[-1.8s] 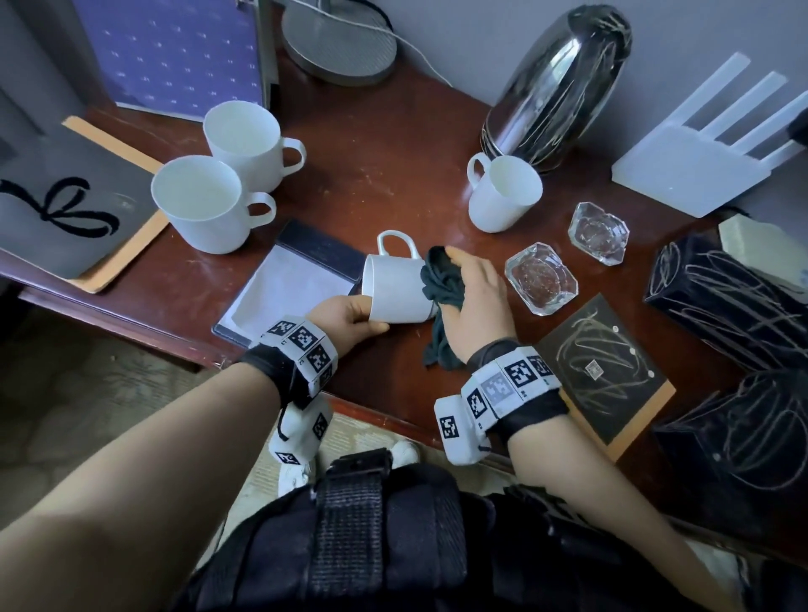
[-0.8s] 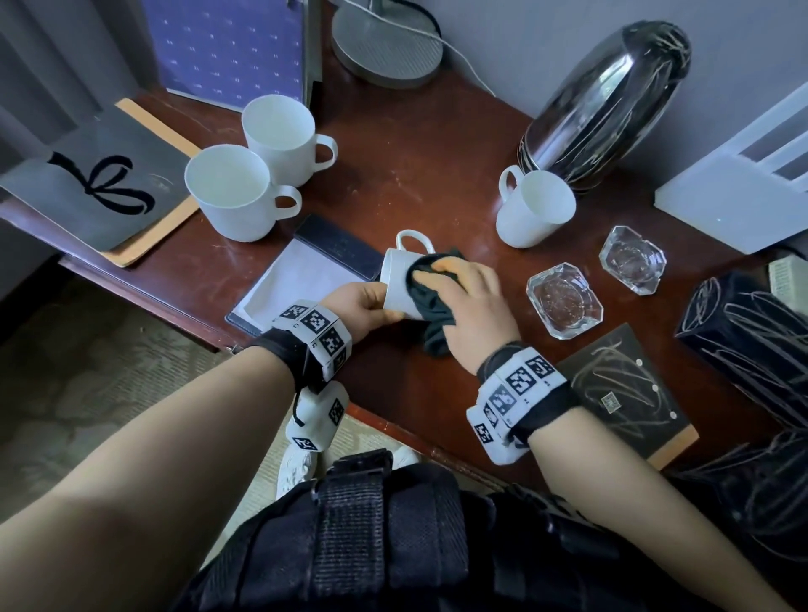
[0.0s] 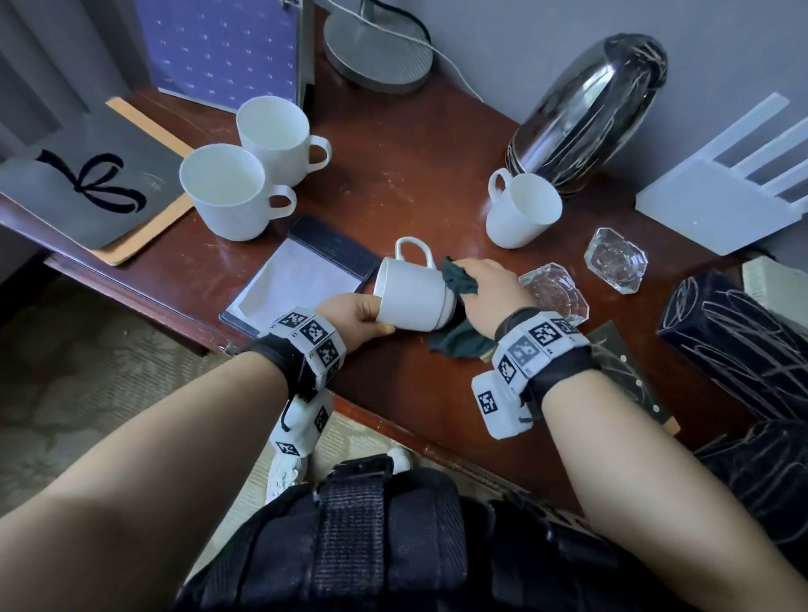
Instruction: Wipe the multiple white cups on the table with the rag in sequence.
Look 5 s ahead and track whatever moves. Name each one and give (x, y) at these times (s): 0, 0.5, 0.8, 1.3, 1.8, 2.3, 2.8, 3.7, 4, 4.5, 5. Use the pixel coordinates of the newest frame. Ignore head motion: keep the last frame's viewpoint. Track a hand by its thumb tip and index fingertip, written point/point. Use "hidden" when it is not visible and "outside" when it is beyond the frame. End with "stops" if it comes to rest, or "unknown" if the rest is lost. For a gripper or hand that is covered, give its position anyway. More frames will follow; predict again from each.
white ceramic cup: (414, 295) (415, 291) (414, 300) (402, 309) (428, 295) (407, 271) (406, 300) (403, 295) (383, 323) (403, 295) (397, 297)
dark green rag: (460, 313) (461, 300) (430, 284) (417, 291) (472, 255) (434, 277) (439, 275) (448, 236) (401, 276) (443, 293) (416, 274)
left hand: (390, 330)/(404, 316) (398, 323)/(408, 308) (402, 321)/(411, 306) (398, 332)/(411, 325) (412, 317)/(419, 306) (409, 280)/(399, 288) (411, 318)/(416, 307) (402, 313)/(411, 293) (365, 303)/(358, 290) (397, 319)/(400, 305) (395, 325)/(389, 313)
right hand: (477, 285)/(446, 260) (486, 289)/(461, 248) (461, 296)/(418, 249) (439, 323)/(407, 276) (482, 252)/(470, 206) (471, 303)/(424, 282) (458, 290)/(433, 244) (458, 222)/(454, 174) (429, 249)/(417, 205) (456, 269)/(440, 256) (442, 282)/(408, 254)

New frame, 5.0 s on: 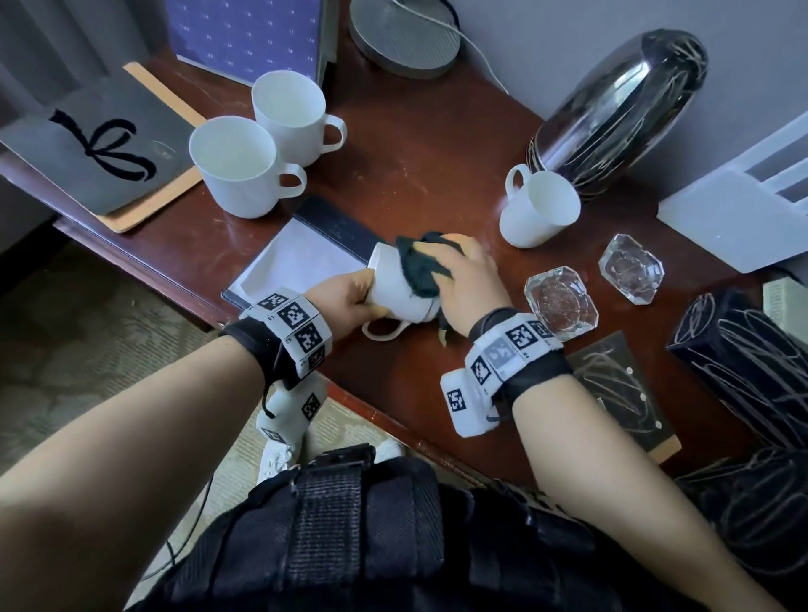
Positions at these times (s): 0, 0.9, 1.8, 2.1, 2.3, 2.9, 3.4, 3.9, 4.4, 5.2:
white ceramic cup: (401, 288) (410, 276) (425, 263) (412, 209) (418, 188) (402, 113) (407, 134) stops
white ceramic cup: (539, 208) (539, 208) (539, 208) (539, 208) (539, 208) (539, 208) (528, 220) (429, 270) (409, 285) (394, 286)
dark green rag: (423, 266) (414, 242) (504, 284) (509, 287) (512, 272) (566, 281) (597, 312) (514, 298) (491, 311) (402, 236)
left hand: (396, 316)/(392, 304) (402, 250)/(419, 246) (423, 264)/(427, 248) (419, 216)/(417, 201) (419, 200)/(425, 185) (463, 153)/(466, 107) (517, 225)/(507, 227) (408, 303)/(414, 274) (403, 325)/(391, 321) (410, 315)/(412, 312)
right hand: (449, 277)/(417, 245) (442, 284)/(405, 240) (528, 288)/(513, 249) (530, 279)/(531, 246) (540, 265)/(547, 231) (592, 277)/(602, 251) (620, 305)/(629, 280) (529, 286)/(534, 256) (499, 302)/(515, 270) (408, 269)/(394, 228)

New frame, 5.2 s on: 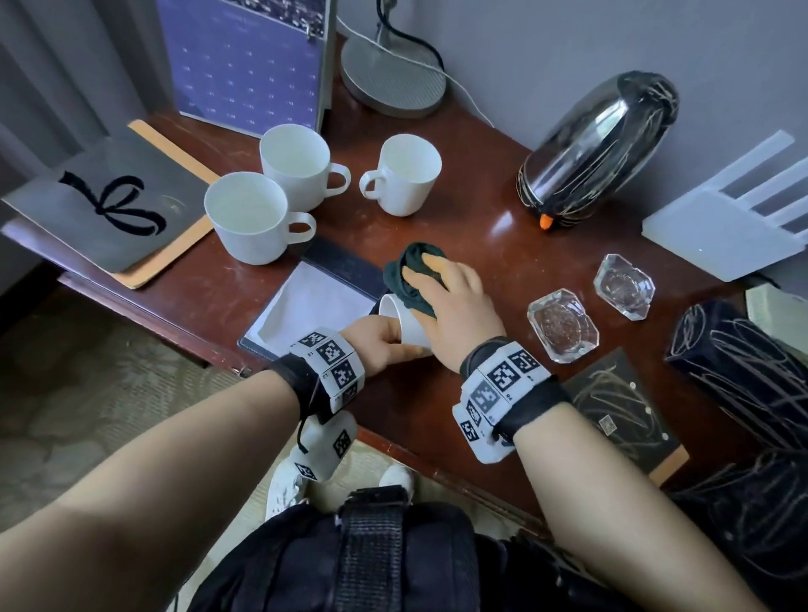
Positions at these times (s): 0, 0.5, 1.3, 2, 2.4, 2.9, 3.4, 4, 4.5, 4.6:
white ceramic cup: (405, 322) (425, 323) (411, 336) (421, 324) (427, 315) (415, 335) (430, 318) (430, 319) (428, 330) (427, 330)
dark green rag: (413, 275) (483, 312) (411, 297) (456, 317) (508, 329) (414, 286) (499, 311) (491, 306) (490, 331) (473, 294)
left hand: (425, 351)/(425, 346) (419, 348)/(412, 345) (415, 345)/(410, 352) (412, 345)/(413, 341) (415, 332)/(416, 325) (413, 353)/(413, 358) (416, 345)/(420, 331) (416, 346)/(422, 333) (406, 362)/(418, 347) (406, 365)/(419, 353)
right hand: (421, 306)/(404, 268) (493, 327)/(465, 302) (421, 320)/(392, 287) (470, 344)/(443, 312) (516, 329)/(517, 282) (415, 310)/(405, 271) (509, 313)/(488, 285) (502, 299)/(473, 274) (503, 320)/(477, 304) (485, 291)/(457, 264)

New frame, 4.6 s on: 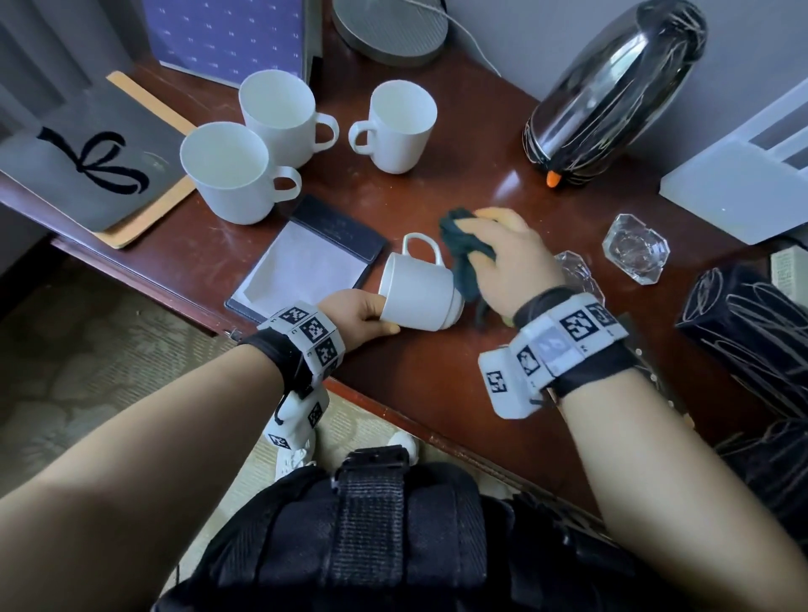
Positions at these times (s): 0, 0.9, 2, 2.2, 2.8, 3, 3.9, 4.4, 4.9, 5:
white ceramic cup: (420, 293) (435, 306) (436, 293) (431, 292) (445, 282) (431, 282) (435, 281) (434, 284) (428, 271) (429, 269)
dark green rag: (466, 252) (509, 285) (540, 256) (466, 269) (508, 238) (451, 255) (459, 238) (516, 267) (468, 255) (472, 257)
left hand: (396, 328)/(411, 316) (404, 328)/(417, 316) (412, 322)/(424, 311) (417, 322)/(429, 311) (429, 307)/(438, 298) (434, 302)/(439, 298) (429, 295)/(427, 298) (414, 303)/(422, 296) (424, 308)/(435, 279) (420, 307)/(434, 282)
right hand: (478, 249)/(450, 220) (519, 265)/(510, 229) (527, 253)/(561, 211) (456, 271)/(466, 237) (524, 253)/(502, 214) (473, 305)/(438, 282) (484, 269)/(448, 237) (532, 275)/(514, 234) (483, 270)/(457, 233) (484, 269)/(462, 231)

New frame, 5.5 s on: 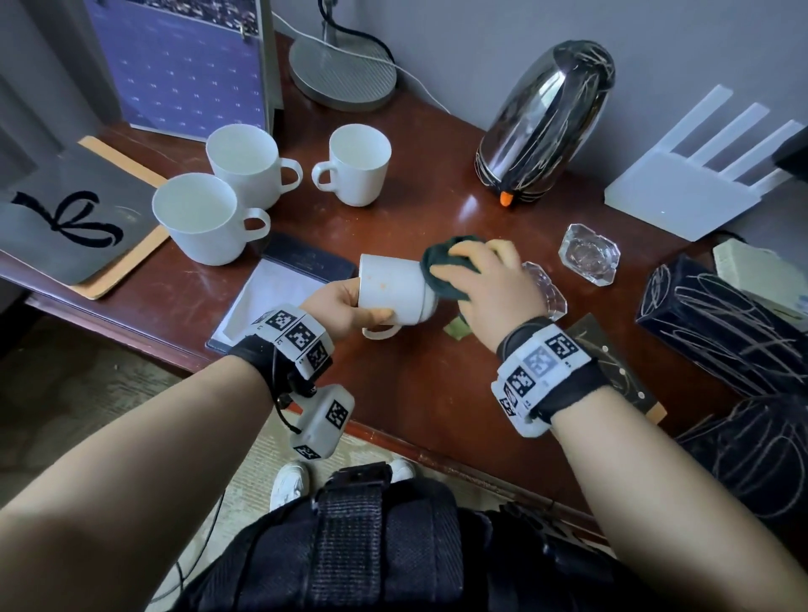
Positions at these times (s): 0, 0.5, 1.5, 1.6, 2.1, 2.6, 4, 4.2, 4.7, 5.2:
white ceramic cup: (396, 290) (381, 312) (397, 326) (391, 318) (382, 309) (378, 304) (386, 294) (390, 297) (394, 296) (397, 302)
dark green rag: (448, 268) (398, 279) (438, 306) (450, 300) (424, 282) (403, 278) (422, 286) (428, 285) (404, 260) (399, 263)
left hand: (391, 315)/(401, 299) (385, 338)/(390, 328) (384, 353)/(388, 342) (377, 353)/(390, 339) (374, 341)/(389, 323) (379, 316)/(382, 305) (382, 321)/(384, 296) (377, 322)/(384, 308) (378, 310)/(381, 304) (382, 318)/(386, 315)
right hand: (467, 290)/(437, 276) (421, 304)/(375, 275) (460, 313)/(415, 287) (471, 303)/(428, 278) (420, 295)/(418, 257) (409, 290)/(388, 260) (428, 311)/(412, 288) (429, 303)/(417, 277) (417, 264)/(386, 246) (409, 264)/(379, 244)

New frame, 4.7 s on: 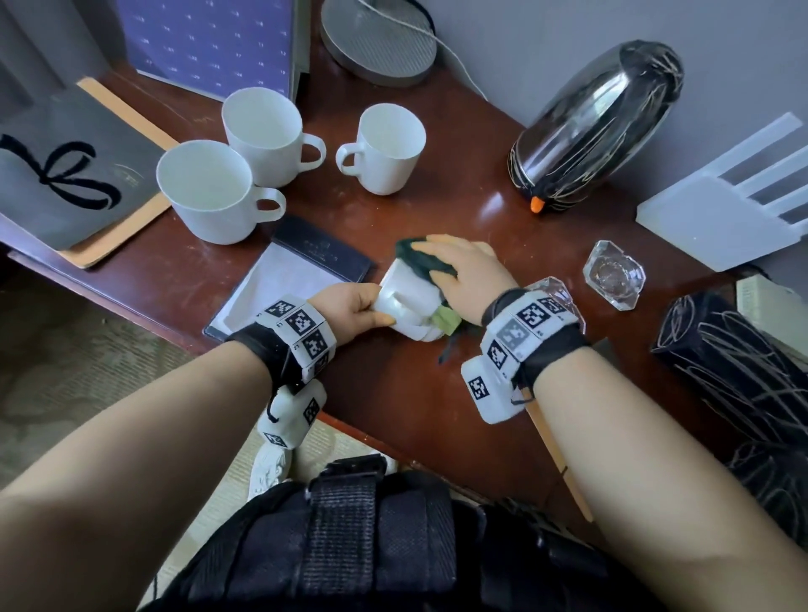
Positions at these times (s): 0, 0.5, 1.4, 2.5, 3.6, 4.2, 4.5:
white ceramic cup: (410, 302) (414, 309) (426, 297) (406, 298) (418, 283) (413, 248) (428, 266)
dark green rag: (425, 264) (420, 266) (483, 308) (418, 251) (459, 236) (522, 321) (525, 272)
left hand: (392, 315)/(395, 307) (395, 324)/(400, 321) (419, 303)/(412, 299) (398, 301)/(395, 311) (393, 262)/(410, 269) (372, 236)/(396, 236) (390, 249)/(411, 247)
right hand: (439, 271)/(408, 246) (432, 270)/(401, 243) (506, 326)/(477, 289) (434, 304)/(402, 273) (474, 249)/(461, 205) (534, 306)/(511, 283) (534, 251)/(529, 210)

